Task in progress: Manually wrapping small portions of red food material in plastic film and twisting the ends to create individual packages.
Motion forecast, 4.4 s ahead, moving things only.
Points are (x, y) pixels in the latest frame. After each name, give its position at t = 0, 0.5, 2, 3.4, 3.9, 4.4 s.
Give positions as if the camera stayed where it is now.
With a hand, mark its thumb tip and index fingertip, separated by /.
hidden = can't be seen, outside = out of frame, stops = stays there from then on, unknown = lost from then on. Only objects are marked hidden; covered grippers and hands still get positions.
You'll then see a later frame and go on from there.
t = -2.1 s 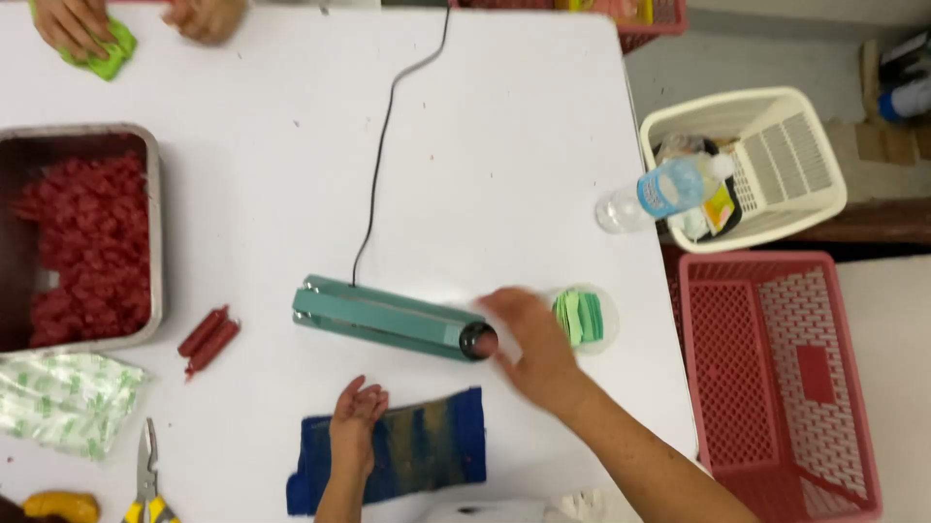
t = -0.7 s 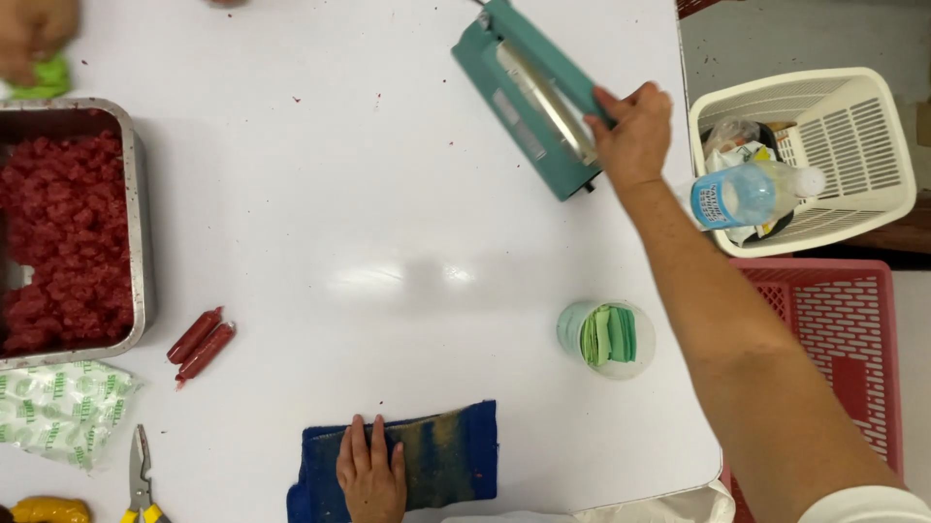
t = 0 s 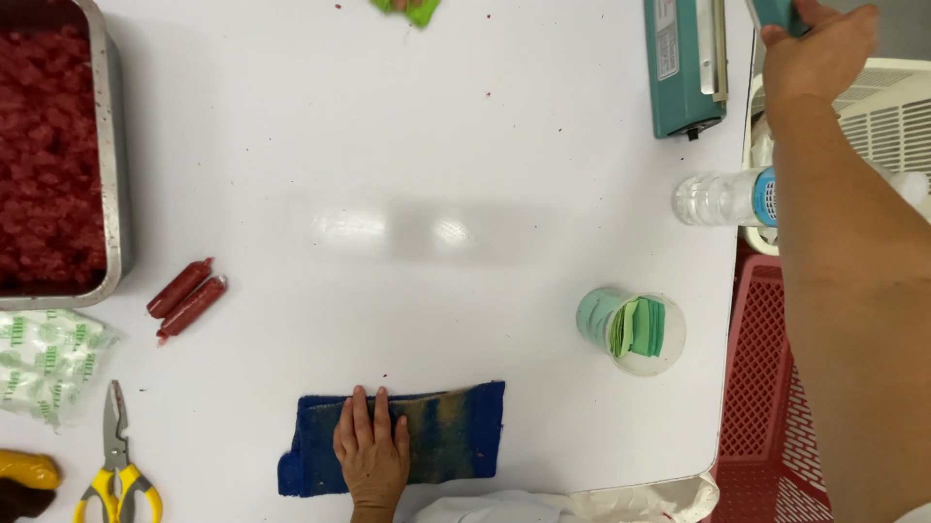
teal heat sealer: (689, 58) (673, 76) (673, 76) (673, 76) (673, 76) hidden
stained blue cloth: (399, 439) (400, 431) (295, 424) (418, 332) (402, 115) (586, 260)
clear plastic cup of green labels: (630, 327) (630, 327) (630, 327) hidden hidden outside
left hand: (404, 418)/(383, 390) (403, 409)/(382, 383) (331, 499)/(289, 446) (426, 371)/(427, 334) (454, 115)/(426, 69) (616, 306)/(632, 268)

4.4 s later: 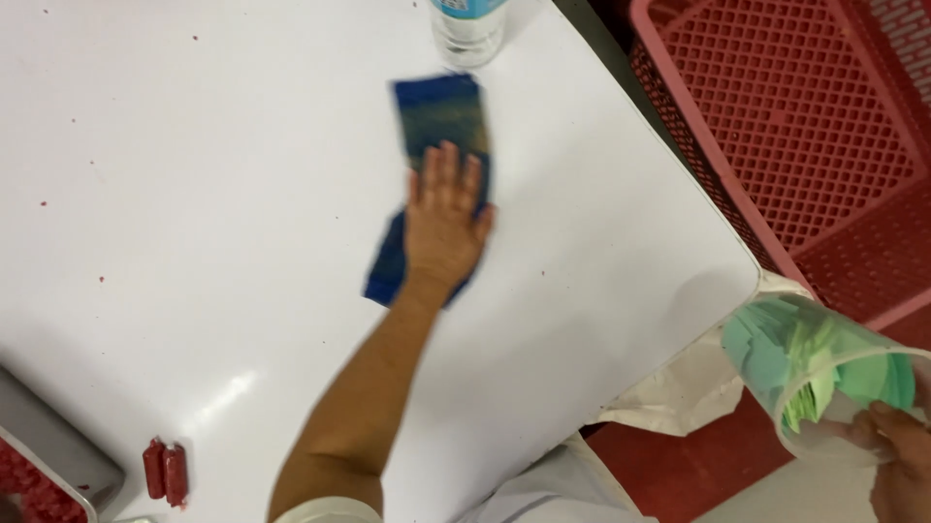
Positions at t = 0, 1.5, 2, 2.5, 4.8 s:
stained blue cloth: (433, 189) (432, 249) (831, 460) (708, 367) (330, 511)
clear plastic cup of green labels: (822, 378) hidden outside outside (552, 279)
left hand: (492, 210)/(475, 160) (476, 252)/(466, 218) (879, 472)/(929, 460) (668, 376)/(678, 346) (359, 508)/(326, 501)

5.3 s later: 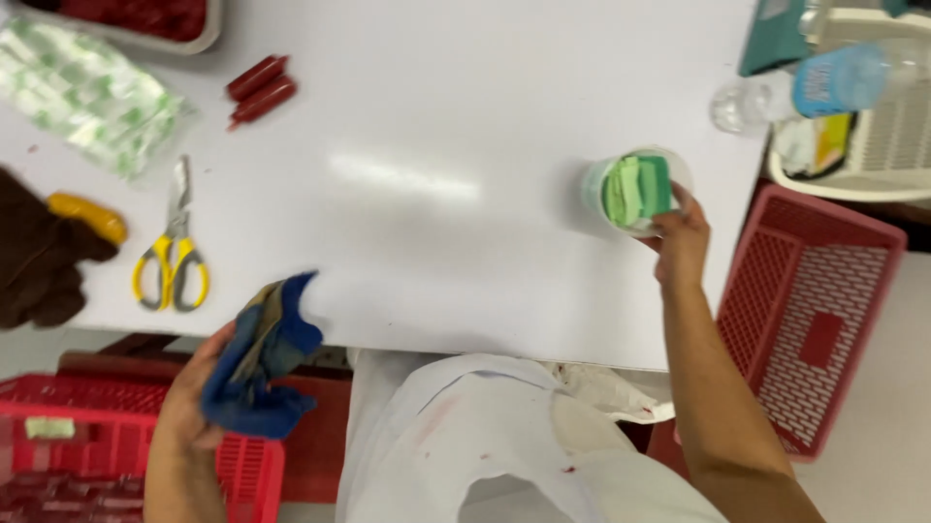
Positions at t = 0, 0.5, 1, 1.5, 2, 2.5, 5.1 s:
stained blue cloth: (265, 356) (411, 311) (496, 282) (534, 279) (469, 302) (445, 263) (451, 253)
clear plastic cup of green labels: (634, 192) (669, 208) stops
left hand: (234, 355)/(254, 321) (353, 319)/(384, 287) (414, 283)/(468, 224) (425, 273)/(420, 249) (393, 290)/(393, 260) (431, 286)/(423, 244) (66, 419)/(45, 406)
right hand: (657, 220)/(671, 183) (718, 246)/(783, 245) (498, 282)/(503, 258) (601, 252)/(603, 239) (548, 284)/(553, 261) (463, 301)/(463, 261) unknown

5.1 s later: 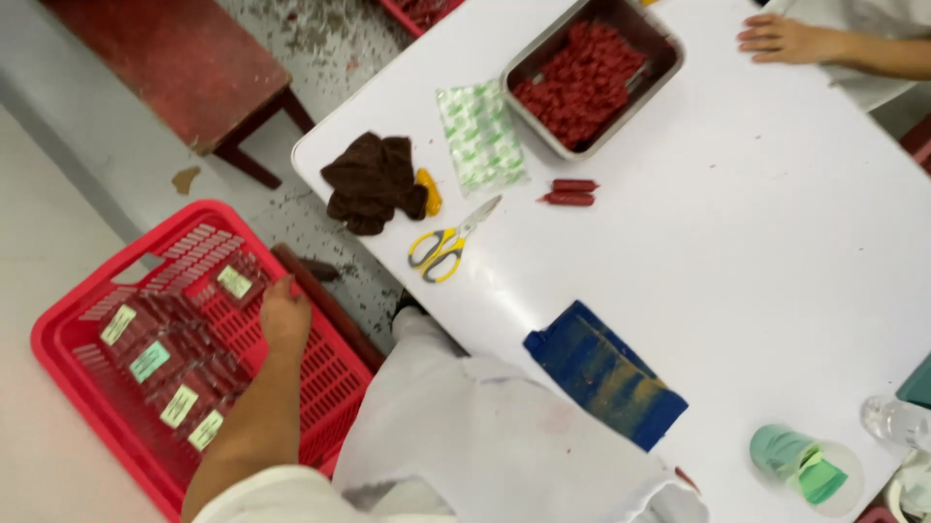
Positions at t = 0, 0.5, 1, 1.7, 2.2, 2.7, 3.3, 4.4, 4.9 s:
bright red plastic basket: (422, 12) (422, 12) (422, 12) (422, 12) (422, 12) (422, 12) (422, 12) (422, 12) outside
pile of plastic-wrapped red sausages: hidden outside outside outside outside outside outside outside (429, 90)
left hand: (296, 293)/(291, 276) (304, 230)/(305, 220) (310, 233)/(316, 230) (326, 231)/(330, 226) (305, 153)/(313, 152) (332, 111)/(337, 113) (363, 102)/(369, 105) (366, 73)/(347, 86) (386, 94)/(387, 101)

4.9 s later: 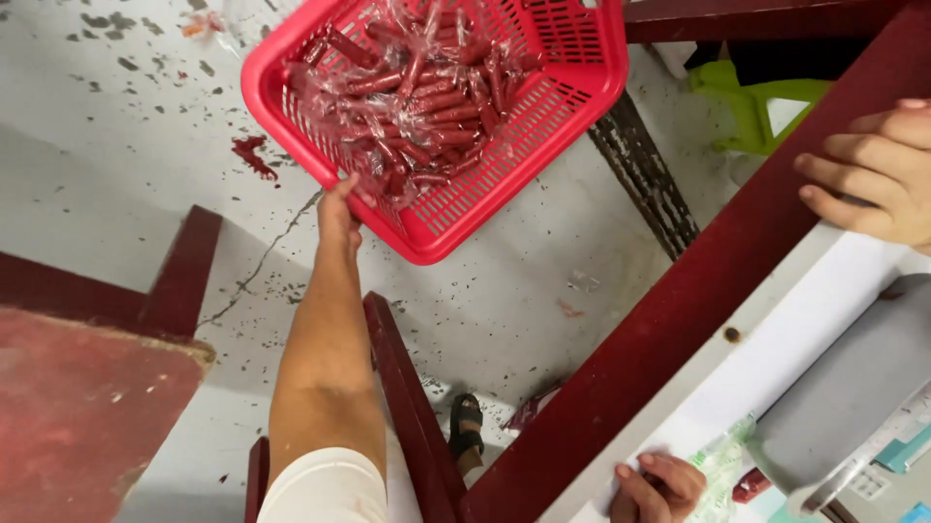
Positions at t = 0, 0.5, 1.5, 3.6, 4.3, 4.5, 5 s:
bright red plastic basket: (433, 109) (415, 81) outside hidden hidden hidden hidden
pile of plastic-wrapped red sausages: (412, 102) (388, 20) outside (796, 443) stops
left hand: (357, 174)/(357, 177) (281, 384)/(296, 433) outside outside outside outside outside
right hand: (630, 465)/(622, 472) (624, 468)/(606, 447) outside outside outside outside outside

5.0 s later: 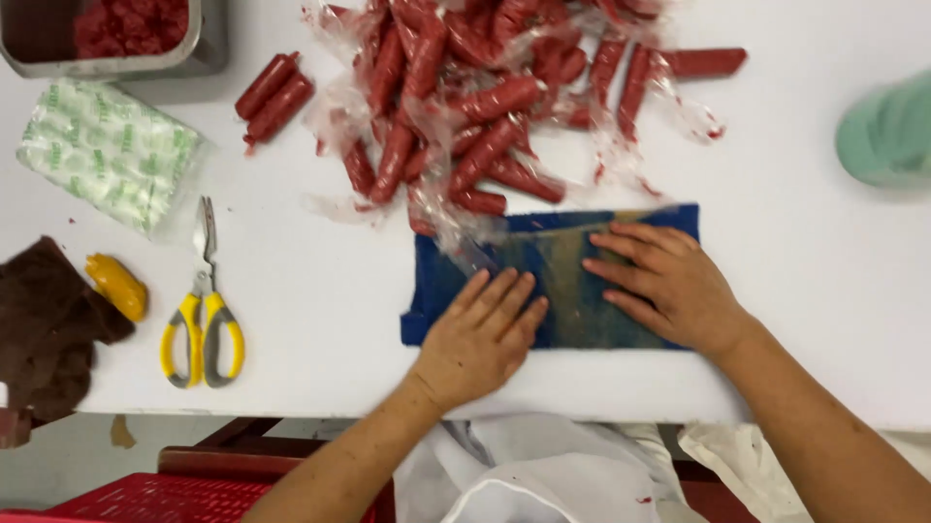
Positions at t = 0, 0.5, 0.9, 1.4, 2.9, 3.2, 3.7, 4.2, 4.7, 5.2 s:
red sausage in plastic film: (703, 62) (703, 62) (696, 67) (663, 229) (552, 488) (558, 316) (609, 327) (597, 287) hidden hidden
left hand: (532, 335)/(548, 302) (538, 346)/(532, 317) (533, 343)/(533, 314) (532, 306)/(527, 263) (555, 457)/(568, 462) (601, 378)/(606, 397) (635, 369)/(614, 344) (617, 376)/(567, 304) (660, 375)/(631, 359) (622, 161)/(633, 163)
right hand: (602, 296)/(585, 269) (633, 315)/(617, 294) (769, 96)/(734, 53) (737, 134)/(707, 149) outside/(596, 516) (584, 351)/(588, 341) (621, 357)/(616, 355) (600, 321)/(604, 302) (622, 366)/(611, 372) (729, 187)/(738, 134)

